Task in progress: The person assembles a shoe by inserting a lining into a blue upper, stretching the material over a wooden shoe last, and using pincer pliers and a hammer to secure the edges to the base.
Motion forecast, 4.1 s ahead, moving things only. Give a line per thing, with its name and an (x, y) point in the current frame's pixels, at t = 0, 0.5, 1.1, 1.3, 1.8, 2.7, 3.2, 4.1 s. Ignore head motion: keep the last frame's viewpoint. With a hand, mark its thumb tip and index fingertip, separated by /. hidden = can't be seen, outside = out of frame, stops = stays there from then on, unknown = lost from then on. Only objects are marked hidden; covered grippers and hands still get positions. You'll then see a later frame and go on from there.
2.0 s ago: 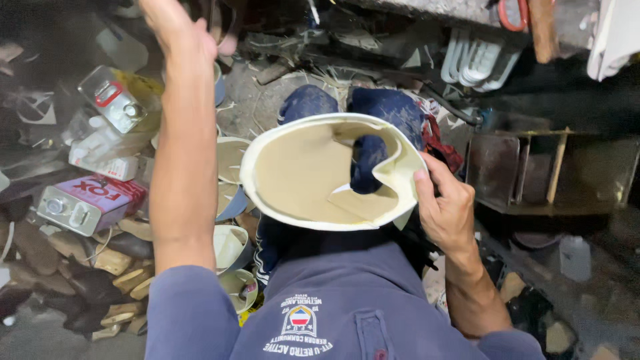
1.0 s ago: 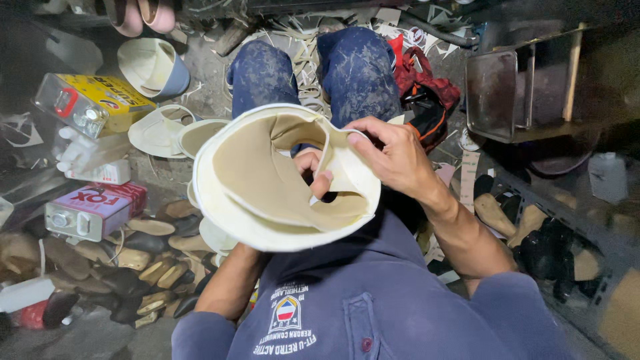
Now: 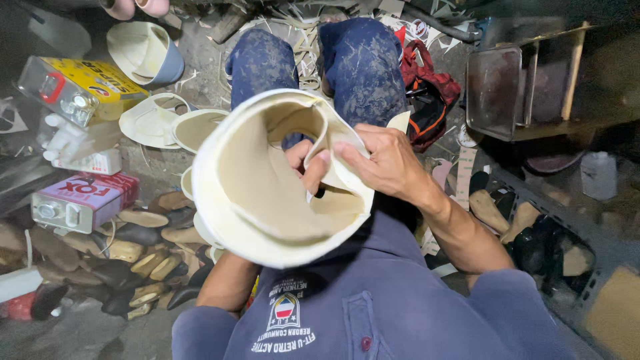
light blue shoe upper with beige lining: (283, 178) (277, 211) (301, 251) (309, 234) (293, 222) (258, 156) (277, 166) (274, 188)
cream heel stiffener piece: (399, 122) (399, 122) (399, 122) (399, 122) (399, 122) (281, 114) (273, 108) (290, 156)
left hand: (334, 155)/(329, 167) (336, 160)/(327, 169) (326, 162)/(312, 162) (324, 163)/(307, 159) (282, 155)/(272, 147) (240, 132)/(228, 117) (244, 158)/(237, 146) (269, 155)/(265, 134)
right hand: (342, 143)/(356, 159) (338, 135)/(332, 135) (357, 170)/(355, 149) (362, 170)/(360, 158) (361, 133)/(360, 115) (289, 102)/(296, 92) (275, 93)/(279, 85) (277, 111)/(270, 67)

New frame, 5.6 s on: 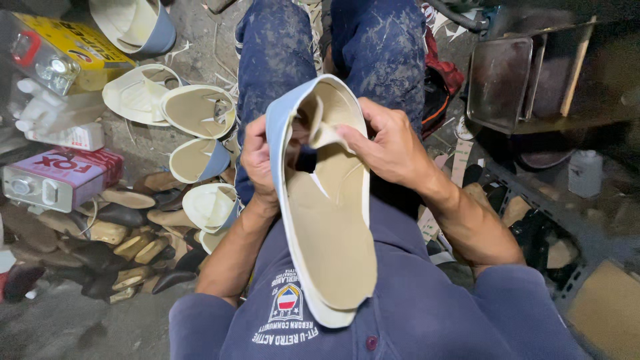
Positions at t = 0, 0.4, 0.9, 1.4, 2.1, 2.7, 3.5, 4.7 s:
light blue shoe upper with beige lining: (322, 198) (338, 196) (339, 231) (352, 203) (350, 237) (344, 218) (351, 233) (322, 135)
left hand: (298, 140)/(274, 117) (298, 129)/(296, 109) (313, 145)/(313, 144) (298, 139)/(304, 126) (319, 159)/(322, 145) (293, 139)/(298, 132) (313, 151)/(319, 143) (242, 86)/(226, 55)
right hand: (339, 129)/(346, 127) (334, 148)/(346, 119) (329, 136)/(341, 107) (323, 157)/(332, 125) (326, 142)/(327, 138) (323, 155)/(333, 147) (331, 144)/(336, 129) (393, 115)/(389, 97)

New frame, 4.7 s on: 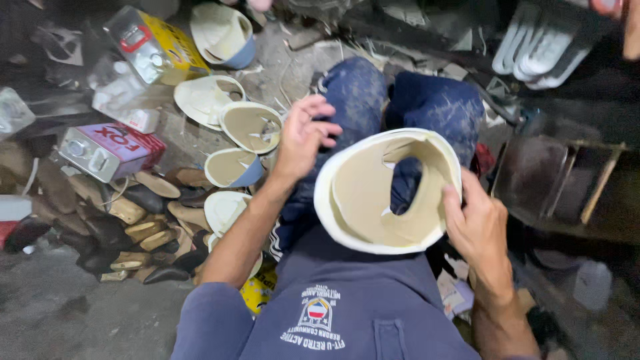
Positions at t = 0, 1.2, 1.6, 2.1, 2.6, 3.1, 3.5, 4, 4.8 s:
light blue shoe upper with beige lining: (388, 190) (324, 193) stops
rectangular metal tin: hidden (325, 111) (394, 125) (399, 122) stops
green noodle wrapper: hidden (383, 142) (444, 148) (448, 124) (389, 92) (394, 109) (382, 108) (387, 106) (381, 94)
cream half-moon toe stiffener piece: hidden hidden hidden hidden (452, 142) (460, 142) (451, 140) (458, 140) (452, 204)
left hand: (324, 128)/(318, 100) (349, 60)/outside (484, 86)/(500, 22) (457, 198)/(468, 128) (378, 122)/(387, 121) (399, 162)/(412, 155) (388, 165)/(338, 105) (398, 184)/(416, 164) (360, 58)/(337, 53)
right hand: (446, 189)/(445, 173) (466, 192)/(446, 170) (506, 185)/(464, 176) (505, 152)/(497, 176) (421, 173)/(451, 144) (421, 167)/(453, 138) (426, 173)/(452, 128) (431, 175)/(439, 148) (458, 222)/(450, 206)

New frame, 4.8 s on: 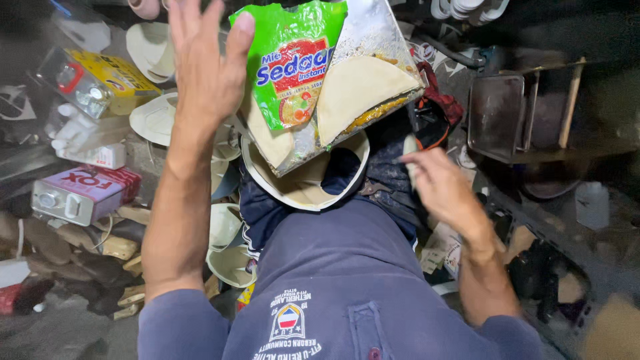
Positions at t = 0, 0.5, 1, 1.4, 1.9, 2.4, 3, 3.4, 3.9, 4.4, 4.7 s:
light blue shoe upper with beige lining: (305, 178) (305, 178) (305, 178) (305, 178) (338, 146) (336, 131) (361, 163) (341, 142) (321, 150) (378, 159) (378, 163)
rectangular metal tin: (325, 85) (325, 85) (337, 71) (272, 71) outside hidden hidden hidden hidden hidden hidden
green noodle wrapper: (290, 62) (401, 86) (390, 76) (276, 63) hidden hidden hidden hidden hidden hidden hidden
cream half-moon toe stiffener piece: (410, 155) (412, 154) (412, 154) (412, 154) (412, 154) (412, 154) (412, 154) (412, 154) (412, 154) (462, 130) (397, 102)
left hand: (246, 29)/(235, 33) (359, 75)/(378, 54) (337, 80)/outside (182, 73)/(210, 75) outside unknown
right hand: (419, 171)/(410, 158) (389, 179)/(383, 160) (446, 110)/(432, 86) (370, 127)/(380, 62) (373, 138)/(362, 121) (388, 143)/(389, 119) (361, 154)/(370, 113) (350, 206)/(342, 199) (434, 143)/(427, 126) (494, 131)/(506, 125) (417, 102)/(419, 92)

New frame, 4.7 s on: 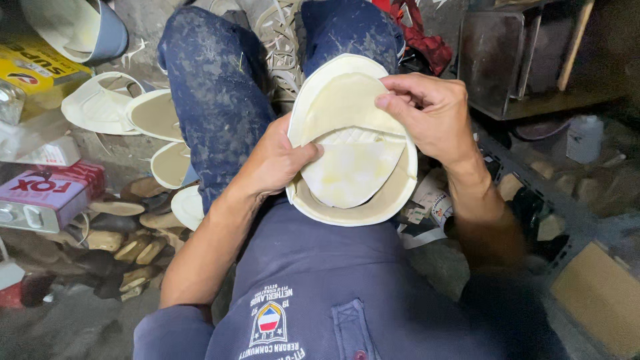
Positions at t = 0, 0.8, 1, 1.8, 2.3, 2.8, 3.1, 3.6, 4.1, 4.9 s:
light blue shoe upper with beige lining: (350, 142) (346, 135) (351, 134) (346, 130) (353, 183) (335, 192) (332, 166) (322, 176) (283, 145) (316, 132)
left hand: (329, 150)/(334, 130) (329, 125)/(328, 132) (321, 114)/(323, 133) (329, 126)/(328, 122) (338, 154)/(340, 159) (307, 145)/(309, 153) (301, 155)/(297, 165) (240, 157)/(259, 146) (182, 148)/(230, 110) unknown
right hand: (377, 100)/(379, 87) (377, 98)/(378, 85) (385, 88)/(401, 69) (358, 110)/(381, 74) (366, 157)/(371, 131) (360, 131)/(356, 130) (359, 144)/(360, 139) (418, 154)/(346, 140) (359, 194)/(375, 178) (354, 175)/(362, 159)

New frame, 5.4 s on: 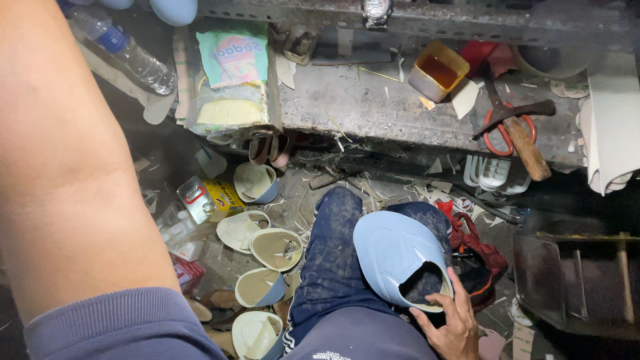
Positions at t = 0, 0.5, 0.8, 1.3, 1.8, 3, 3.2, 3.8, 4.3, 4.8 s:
light blue shoe upper with beige lining: (403, 260) (398, 260) (447, 244) (414, 234) (368, 232) (363, 226) (363, 226) (372, 229) (375, 230) (370, 233)
wooden shoe last: hidden hidden (271, 237) (337, 234) (393, 239) (390, 237) (391, 237) (396, 239) (398, 240) (393, 244)
right hand: (414, 308)/(428, 299) (423, 304)/(436, 304) (477, 303)/(498, 307) (469, 296)/(480, 291) (403, 255)/(419, 226) (407, 251)/(411, 226) (407, 253)/(413, 227) (408, 255)/(416, 228) (410, 255)/(419, 228) (433, 259)/(430, 224)

